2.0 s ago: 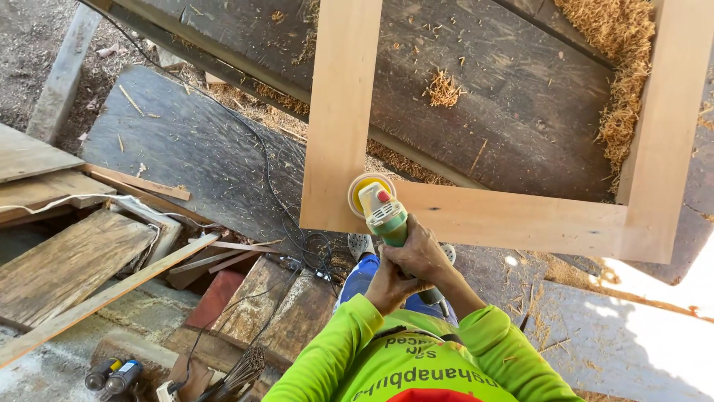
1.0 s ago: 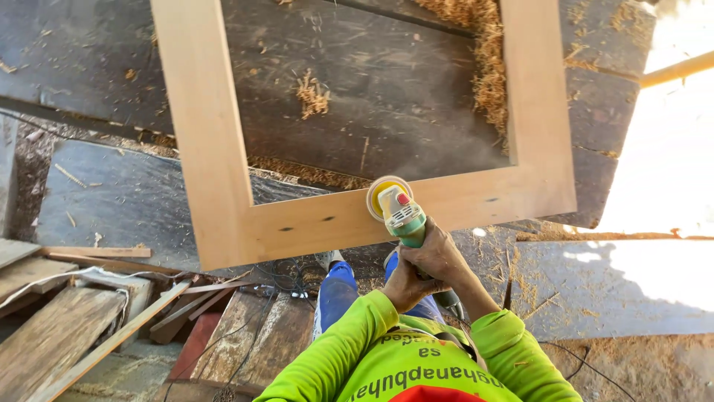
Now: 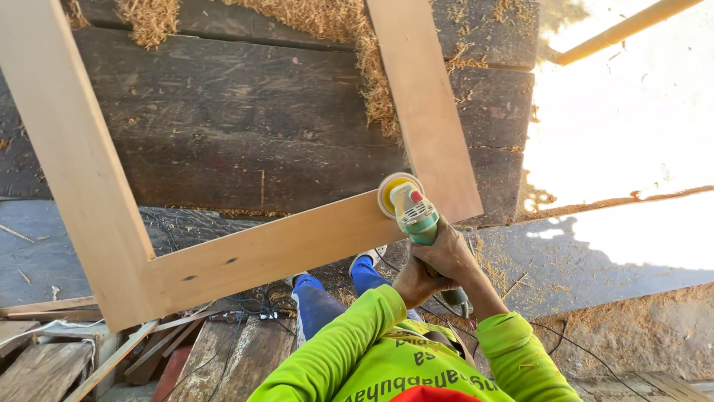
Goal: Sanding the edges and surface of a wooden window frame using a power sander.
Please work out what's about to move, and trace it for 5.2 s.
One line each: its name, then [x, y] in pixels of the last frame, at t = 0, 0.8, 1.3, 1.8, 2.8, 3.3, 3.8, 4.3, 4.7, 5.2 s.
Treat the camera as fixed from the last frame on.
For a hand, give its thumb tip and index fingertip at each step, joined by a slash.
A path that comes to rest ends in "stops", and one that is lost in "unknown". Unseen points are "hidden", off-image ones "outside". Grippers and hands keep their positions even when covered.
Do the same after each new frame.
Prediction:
green power sander with yellow disc: [418, 219] [475, 217] [462, 217] [422, 223] [303, 249] [245, 264] [202, 284] [169, 304] [196, 296] [256, 279]
left hand: [458, 287]/[452, 249] [497, 268]/[504, 247] [484, 294]/[489, 264] [454, 296]/[456, 261] [347, 311]/[344, 271] [297, 314]/[285, 276] [254, 327]/[246, 289] [232, 340]/[227, 309] [253, 340]/[245, 309] [304, 339]/[301, 301]
right hand: [413, 246]/[431, 217] [464, 240]/[474, 217] [450, 241]/[465, 227] [411, 249]/[428, 224] [301, 278]/[315, 245] [241, 294]/[249, 257] [204, 312]/[209, 271] [168, 337]/[186, 294] [193, 326]/[212, 287] [252, 313]/[268, 274]

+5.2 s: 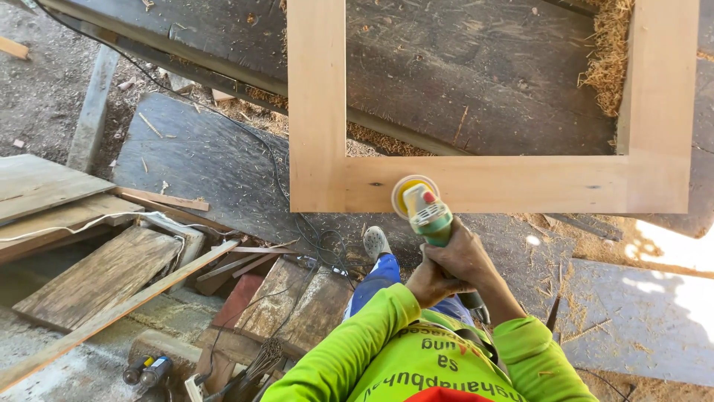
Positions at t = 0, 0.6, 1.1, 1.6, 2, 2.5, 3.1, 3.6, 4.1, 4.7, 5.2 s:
green power sander with yellow disc: [431, 220] [502, 228] [550, 229] [588, 232] [665, 257] [691, 235] [640, 174] [700, 274] [675, 311] [646, 354] [654, 283]
wooden window frame: [486, 184] [486, 184] [486, 184] [486, 184] [486, 184] [463, 198] [463, 209] [542, 102] [558, 93] [576, 162] [534, 185]
left hand: [473, 289]/[463, 255] [535, 304]/[532, 269] [583, 307]/[582, 269] [606, 313]/[621, 281] [591, 250]/[572, 245] [468, 211]/[465, 211] [301, 253]/[284, 238] [525, 103]/[508, 77] [493, 134]/[489, 100] [501, 179]/[511, 154] [280, 254]/[254, 245]
right hand: [424, 248]/[440, 219] [493, 254]/[510, 231] [539, 255]/[561, 241] [580, 252]/[601, 239] [646, 265]/[650, 256] [664, 244]/[666, 235] [614, 191]/[620, 176] [668, 285]/[673, 277] unknown

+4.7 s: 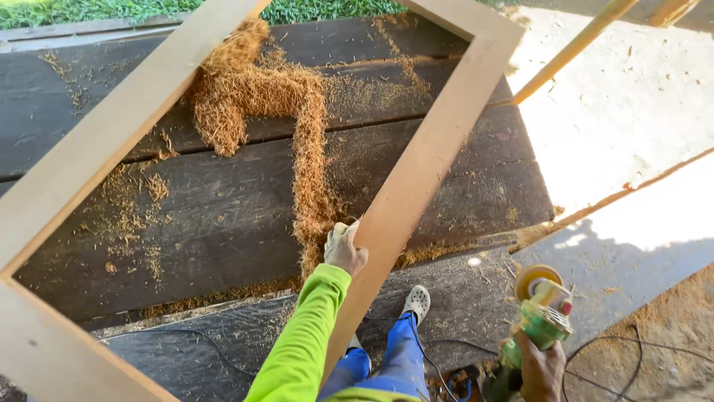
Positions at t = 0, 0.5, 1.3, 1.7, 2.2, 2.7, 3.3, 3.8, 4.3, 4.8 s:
green power sander with yellow disc: [540, 326] [501, 269] [377, 229] [275, 273] [184, 312] [86, 372] outside [67, 397] [116, 379] [171, 356]
wooden window frame: [396, 207] [374, 247] [322, 281] [286, 282] [275, 275] stops
left hand: [354, 249]/[352, 223] outside outside outside [56, 374]/[67, 376] outside/[118, 385] outside outside/[101, 401] outside outside/[207, 388]
right hand: [516, 333]/[523, 325] [485, 278]/[494, 265] [366, 250]/[371, 226] [265, 298]/[276, 279] [171, 340]/[188, 319] outside/[90, 379] outside outside/[83, 392] outside/[134, 375] [154, 390]/[182, 358]

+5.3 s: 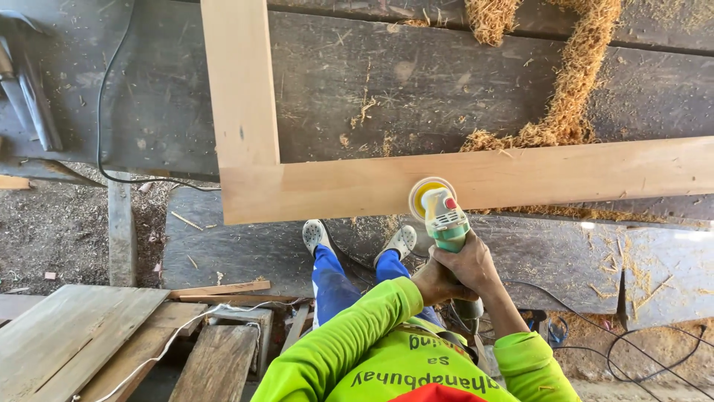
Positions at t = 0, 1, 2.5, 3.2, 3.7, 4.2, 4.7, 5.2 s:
green power sander with yellow disc: [447, 226] [383, 218] [320, 207] [378, 206] [429, 200] [482, 194] [527, 198] [399, 209]
left hand: [473, 299]/[475, 273] [415, 294]/[415, 253] [361, 269]/[352, 227] [414, 273]/[406, 230] [457, 272]/[459, 238] [504, 269]/[510, 240] [530, 271]/[530, 246] [431, 285]/[423, 235]
right hand: [433, 250]/[448, 234] [373, 246]/[388, 226] [314, 234]/[331, 205] [369, 231]/[383, 207] [417, 224]/[431, 206] [469, 216]/[481, 206] [508, 215]/[514, 208] [390, 235]/[404, 216]

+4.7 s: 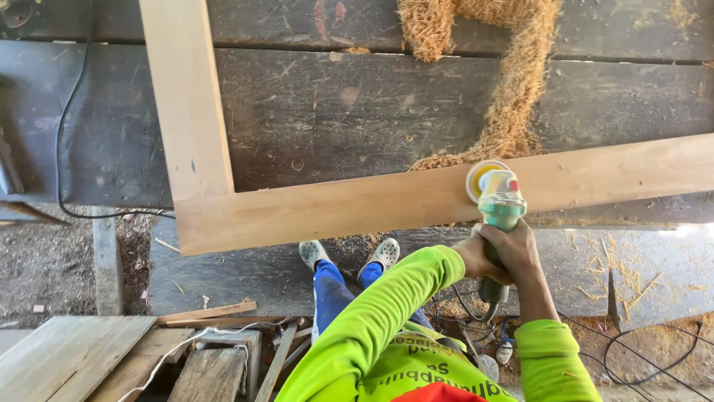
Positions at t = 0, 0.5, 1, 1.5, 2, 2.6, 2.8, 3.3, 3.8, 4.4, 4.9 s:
green power sander with yellow disc: [501, 210] [373, 227] [271, 243] [292, 242] [346, 235] [405, 229] [429, 225] [477, 217] [443, 219] [437, 222] [493, 211]
left hand: [506, 283]/[507, 258] [405, 302]/[399, 251] [319, 298]/[307, 255] [336, 301]/[327, 259] [382, 305]/[377, 259] [434, 302]/[438, 275] [456, 299]/[464, 272] [494, 291]/[502, 261] [470, 299]/[473, 262] [480, 290]/[468, 250] [540, 277]/[523, 237]
right hand: [482, 228]/[490, 220] [365, 254]/[380, 233] [270, 272]/[285, 240] [287, 271]/[302, 243] [337, 263]/[355, 238] [394, 254]/[411, 237] [414, 249]/[431, 234] [461, 238]/[474, 228] [432, 245]/[444, 231] [432, 248]/[444, 224] [490, 236]/[497, 215]

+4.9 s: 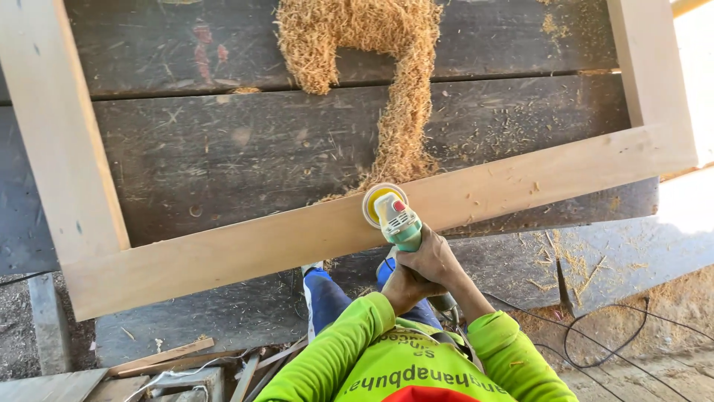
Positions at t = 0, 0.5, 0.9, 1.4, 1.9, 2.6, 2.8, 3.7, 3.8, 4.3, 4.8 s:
green power sander with yellow disc: [402, 229] [461, 214] [508, 206] [550, 217] [390, 251] [330, 272] [357, 267] [469, 245] [480, 242] [537, 235] [509, 236]
left hand: [446, 292]/[433, 251] [500, 282]/[498, 253] [541, 277]/[542, 247] [559, 295]/[548, 247] [441, 321]/[428, 279] [388, 324]/[367, 281] [411, 325]/[392, 278] [515, 313]/[507, 277] [526, 311]/[519, 279] [571, 308]/[573, 276] [542, 314]/[537, 274]
right hand: [398, 255]/[409, 231] [458, 239]/[465, 220] [500, 229]/[510, 218] [532, 238]/[536, 229] [388, 281]/[400, 254] [334, 304]/[341, 269] [357, 298]/[366, 265] [467, 274]/[474, 250] [477, 271]/[485, 247] [531, 261]/[538, 248] [503, 262]/[507, 246]

